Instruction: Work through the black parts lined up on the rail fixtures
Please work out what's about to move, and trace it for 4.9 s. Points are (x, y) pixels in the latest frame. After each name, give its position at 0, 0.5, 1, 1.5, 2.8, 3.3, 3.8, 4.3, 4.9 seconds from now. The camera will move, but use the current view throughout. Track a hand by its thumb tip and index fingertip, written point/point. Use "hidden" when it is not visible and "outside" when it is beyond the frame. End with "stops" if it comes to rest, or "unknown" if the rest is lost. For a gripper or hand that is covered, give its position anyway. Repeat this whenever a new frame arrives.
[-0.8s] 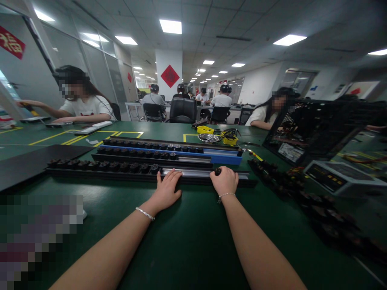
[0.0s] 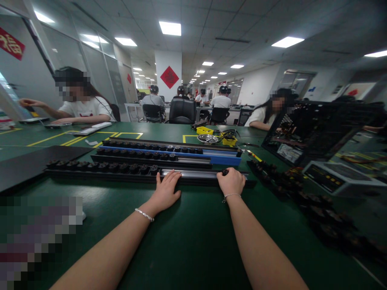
black round knob part: (225, 172) (232, 172) (234, 173) (237, 172) (248, 173) (255, 174) (259, 174) (275, 182) (292, 207)
right hand: (222, 173)/(225, 172) (229, 174)/(232, 171) (231, 174)/(235, 171) (234, 174)/(237, 171) (243, 174)/(251, 172) (249, 174)/(255, 173) (252, 175)/(256, 174) (268, 181)/(274, 178) (284, 207)/(287, 202)

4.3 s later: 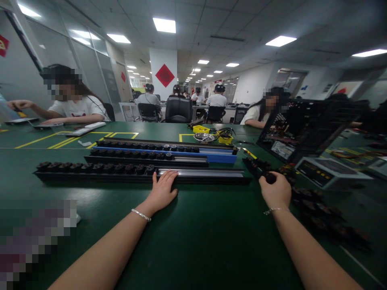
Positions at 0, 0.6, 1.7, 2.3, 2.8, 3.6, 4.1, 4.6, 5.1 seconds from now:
black round knob part: (270, 178) (285, 202) (325, 226) (335, 226) hidden hidden hidden hidden hidden
right hand: (263, 178)/(269, 174) (278, 202)/(281, 197) (309, 224)/(330, 216) (319, 223)/(326, 222) (301, 211)/(301, 196) (265, 183)/(262, 177) (258, 172)/(253, 169) (263, 166)/(261, 161) (214, 172)/(210, 168)

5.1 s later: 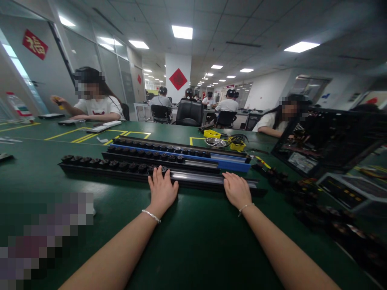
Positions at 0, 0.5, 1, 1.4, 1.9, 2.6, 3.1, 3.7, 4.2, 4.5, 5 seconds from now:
black round knob part: (163, 170) (165, 170) (171, 171) (173, 171) (177, 172) (180, 172) (183, 173) (186, 173) (192, 174) stops
left hand: (175, 181)/(168, 170) (175, 180)/(169, 170) (178, 182)/(174, 171) stops
right hand: (225, 180)/(221, 175) (226, 180)/(222, 175) (218, 178)/(215, 172) (188, 177)/(187, 169) (175, 175)/(178, 168) (179, 174)/(181, 171) (181, 175)/(182, 171) (185, 175)/(186, 172) (190, 176)/(192, 173) (191, 176)/(193, 172) (194, 176)/(195, 172)

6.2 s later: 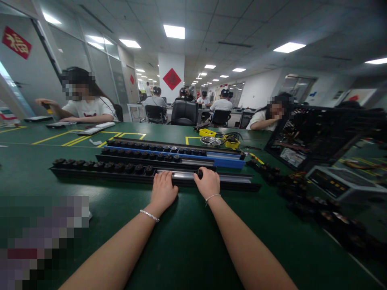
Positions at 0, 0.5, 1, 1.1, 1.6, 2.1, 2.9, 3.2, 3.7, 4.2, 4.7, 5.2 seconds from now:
black round knob part: (200, 173) (202, 173) (206, 173) (206, 173) (210, 173) (213, 174) (218, 174) (220, 174) (224, 174) (226, 175) (230, 175) (232, 175)
right hand: (196, 174)/(198, 172) (199, 174)/(201, 172) (202, 174)/(206, 172) (203, 174)/(206, 173) (207, 174)/(209, 173) (210, 174)/(212, 173) (215, 175)/(217, 175) (216, 175)/(218, 175) (221, 175)/(223, 175) (223, 176)/(226, 175) (226, 176)/(229, 176) (229, 176)/(231, 172)

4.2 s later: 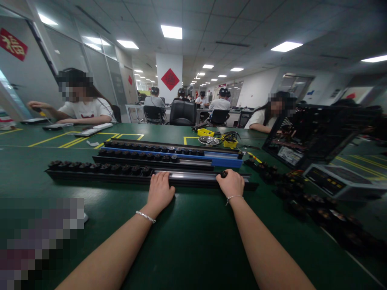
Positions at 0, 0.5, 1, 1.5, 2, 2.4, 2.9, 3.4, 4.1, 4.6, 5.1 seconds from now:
black round knob part: (224, 174) (227, 175) (229, 175) (234, 174) (236, 174) (239, 174) (244, 175) (252, 177) (262, 169) hidden hidden
right hand: (220, 175)/(223, 175) (224, 175)/(226, 175) (226, 175)/(229, 171) (231, 176)/(234, 171) (233, 176)/(236, 172) (236, 176)/(239, 172) (241, 176)/(244, 173) (246, 177)/(252, 174) (256, 171)/(260, 168) unknown

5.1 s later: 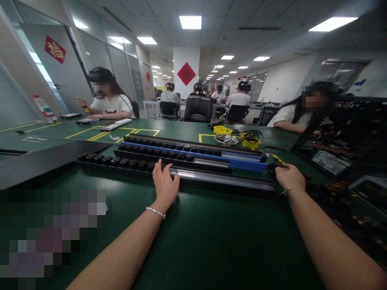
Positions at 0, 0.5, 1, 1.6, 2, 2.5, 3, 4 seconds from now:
black round knob part: (152, 167) (152, 167) (152, 167) (152, 167) (152, 167) (152, 167) (163, 169) (166, 170)
right hand: (277, 169)/(280, 167) (240, 180)/(240, 174) stops

